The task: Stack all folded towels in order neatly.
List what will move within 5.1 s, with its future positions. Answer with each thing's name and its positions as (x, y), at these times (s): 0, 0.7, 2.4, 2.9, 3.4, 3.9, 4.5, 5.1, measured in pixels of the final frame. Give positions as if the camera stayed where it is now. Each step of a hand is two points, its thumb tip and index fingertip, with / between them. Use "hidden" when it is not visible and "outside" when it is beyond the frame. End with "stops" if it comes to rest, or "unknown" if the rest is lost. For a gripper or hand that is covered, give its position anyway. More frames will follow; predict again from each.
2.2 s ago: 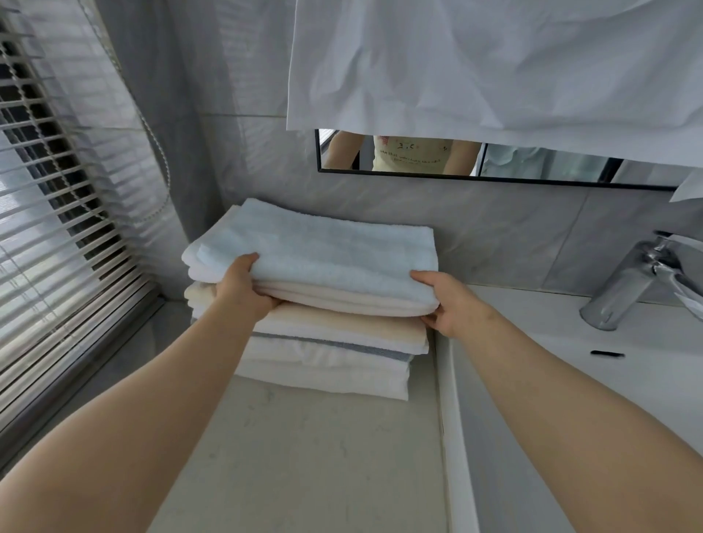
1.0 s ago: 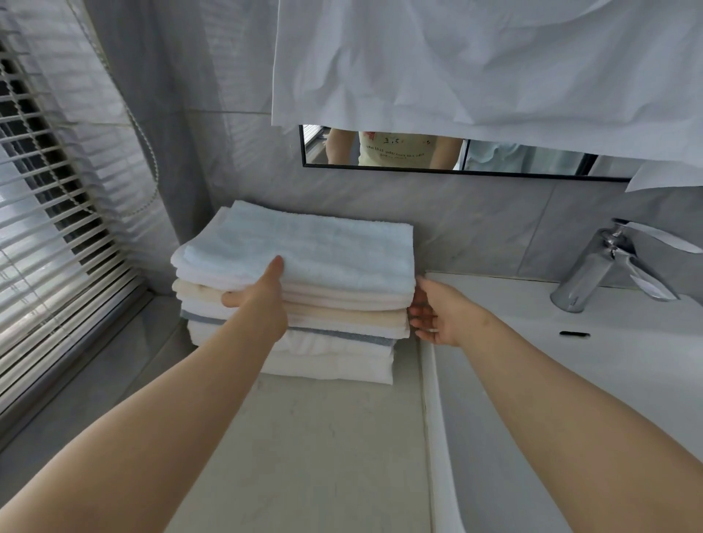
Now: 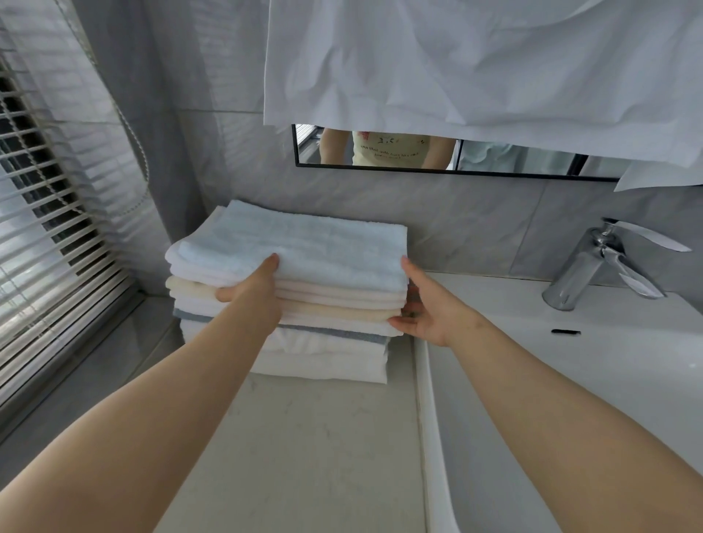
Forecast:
stack of folded towels: (299, 269) (300, 265) (299, 271) (298, 271) (299, 271) (294, 270) (292, 269) (283, 267)
left hand: (277, 250)/(232, 289) (262, 249)/(211, 290) unknown
right hand: (394, 258)/(384, 283) (376, 260)/(380, 263) (395, 317)/(386, 306) (395, 294)/(387, 300) (396, 286)/(385, 291) (393, 310)/(384, 289) (391, 310)/(384, 296) (398, 320)/(394, 310)

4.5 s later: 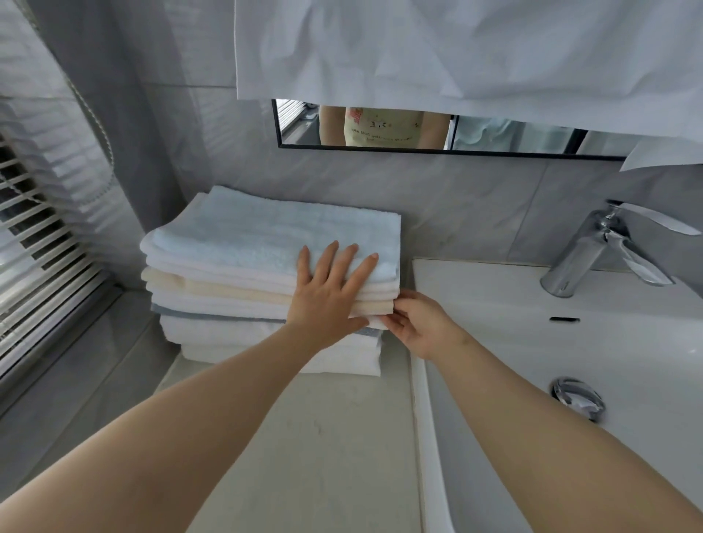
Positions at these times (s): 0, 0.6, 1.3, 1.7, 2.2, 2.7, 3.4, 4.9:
stack of folded towels: (277, 259) (268, 258) (278, 260) (279, 256) (285, 254) (286, 247) (293, 250) (290, 267)
left hand: (362, 326)/(364, 256) (346, 263)/(339, 226) (364, 299)/(362, 256) (318, 277)/(335, 317) (203, 202)/(202, 267) (188, 223)/(169, 240) (194, 222)/(180, 243) (205, 233)/(157, 285)
right hand: (384, 301)/(376, 287) (392, 311)/(387, 301) (408, 239)/(363, 264) (368, 243)/(364, 251) (371, 251)/(364, 254) (365, 237)/(361, 250) (381, 250)/(372, 254) (378, 265)/(390, 281)

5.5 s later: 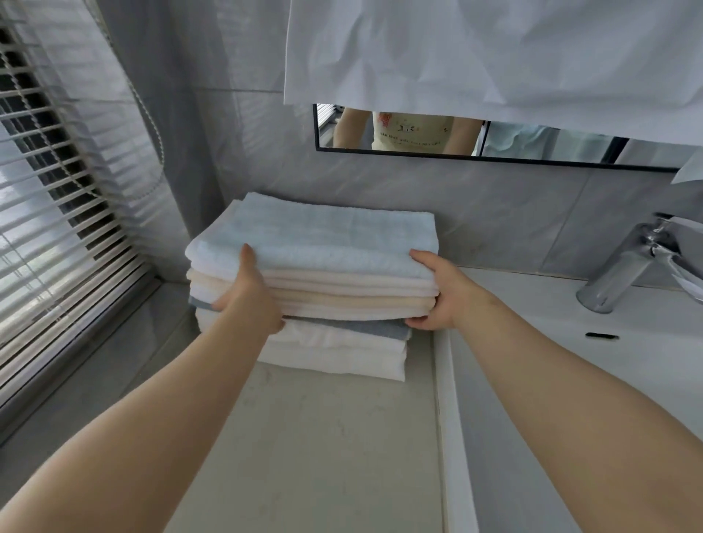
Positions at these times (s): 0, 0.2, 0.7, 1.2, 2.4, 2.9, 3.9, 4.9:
stack of folded towels: (321, 263) (319, 255) (321, 248) (324, 253) (312, 251) (309, 258) (309, 266) (308, 270)
left hand: (254, 236)/(238, 291) (306, 247)/(317, 301) (318, 238)/(329, 292) (225, 209)/(180, 273) (212, 227)/(186, 252) (211, 228)/(184, 260) (277, 245)/(276, 299) (342, 279)/(328, 226)
right hand: (399, 252)/(400, 277) (405, 244)/(398, 259) (406, 238)/(399, 251) (406, 260)/(404, 270) (397, 264)/(388, 264) (398, 273)/(391, 284) (400, 339)/(399, 323) (388, 295)/(412, 253)

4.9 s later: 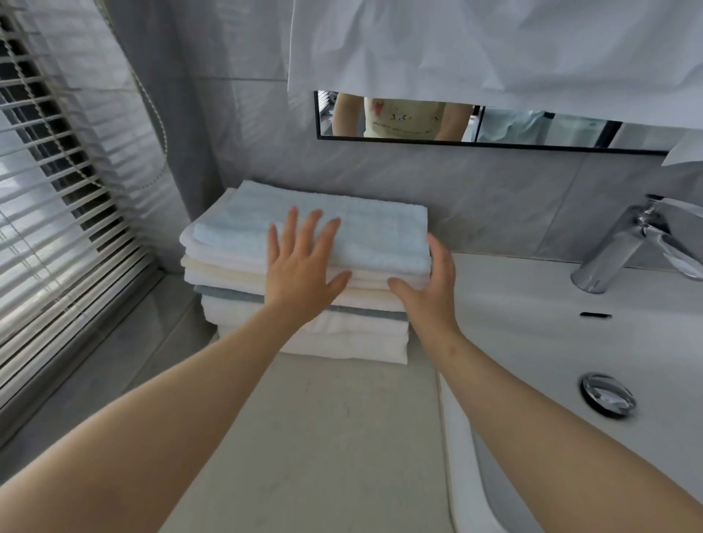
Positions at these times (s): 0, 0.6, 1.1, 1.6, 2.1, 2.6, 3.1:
left hand: (347, 264)/(332, 212) (286, 302)/(286, 236) (275, 288)/(258, 230) (220, 314)/(217, 312) (222, 302)/(215, 301) (215, 306)/(214, 315) (237, 276)/(247, 317)
right hand: (392, 278)/(415, 237) (405, 291)/(403, 256) (395, 312)/(407, 294) (393, 325)/(395, 321) (398, 331)/(398, 332) (403, 348)/(400, 339) (381, 302)/(397, 297)

